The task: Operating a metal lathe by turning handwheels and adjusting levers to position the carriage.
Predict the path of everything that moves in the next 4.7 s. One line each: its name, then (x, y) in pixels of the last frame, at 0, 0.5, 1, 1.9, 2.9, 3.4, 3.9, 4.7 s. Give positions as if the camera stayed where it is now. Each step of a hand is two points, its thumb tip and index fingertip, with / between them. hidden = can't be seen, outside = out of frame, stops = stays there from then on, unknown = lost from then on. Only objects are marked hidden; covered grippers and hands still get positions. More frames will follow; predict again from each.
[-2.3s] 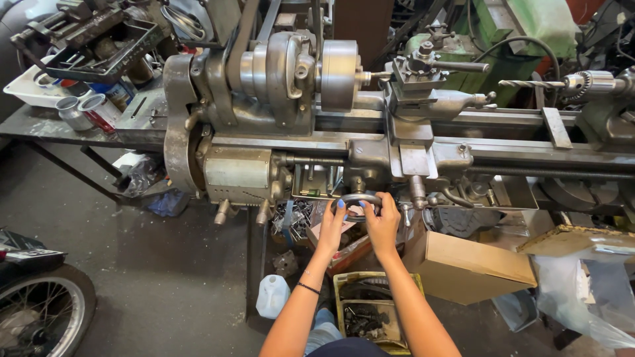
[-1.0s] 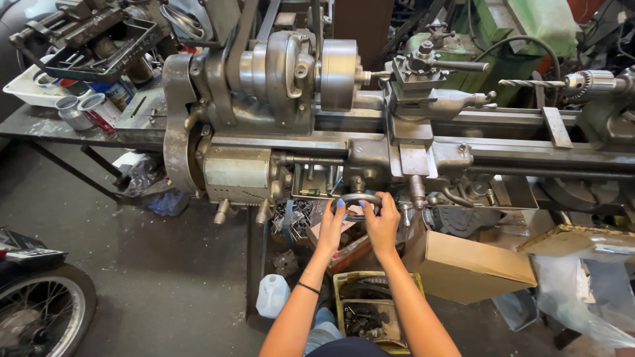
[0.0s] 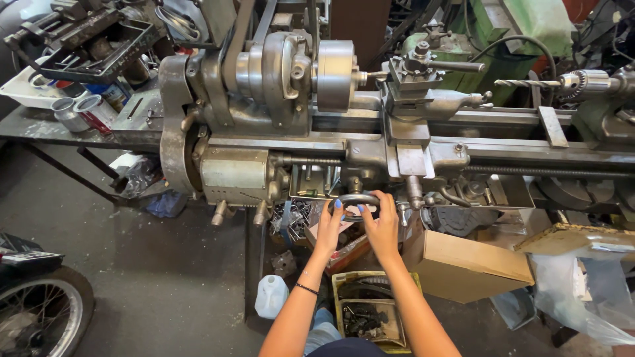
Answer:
right hand: (361, 205)/(372, 193) (394, 215)/(454, 201) (398, 205)/(435, 190) (398, 204)/(425, 191) (399, 206)/(423, 193) stops

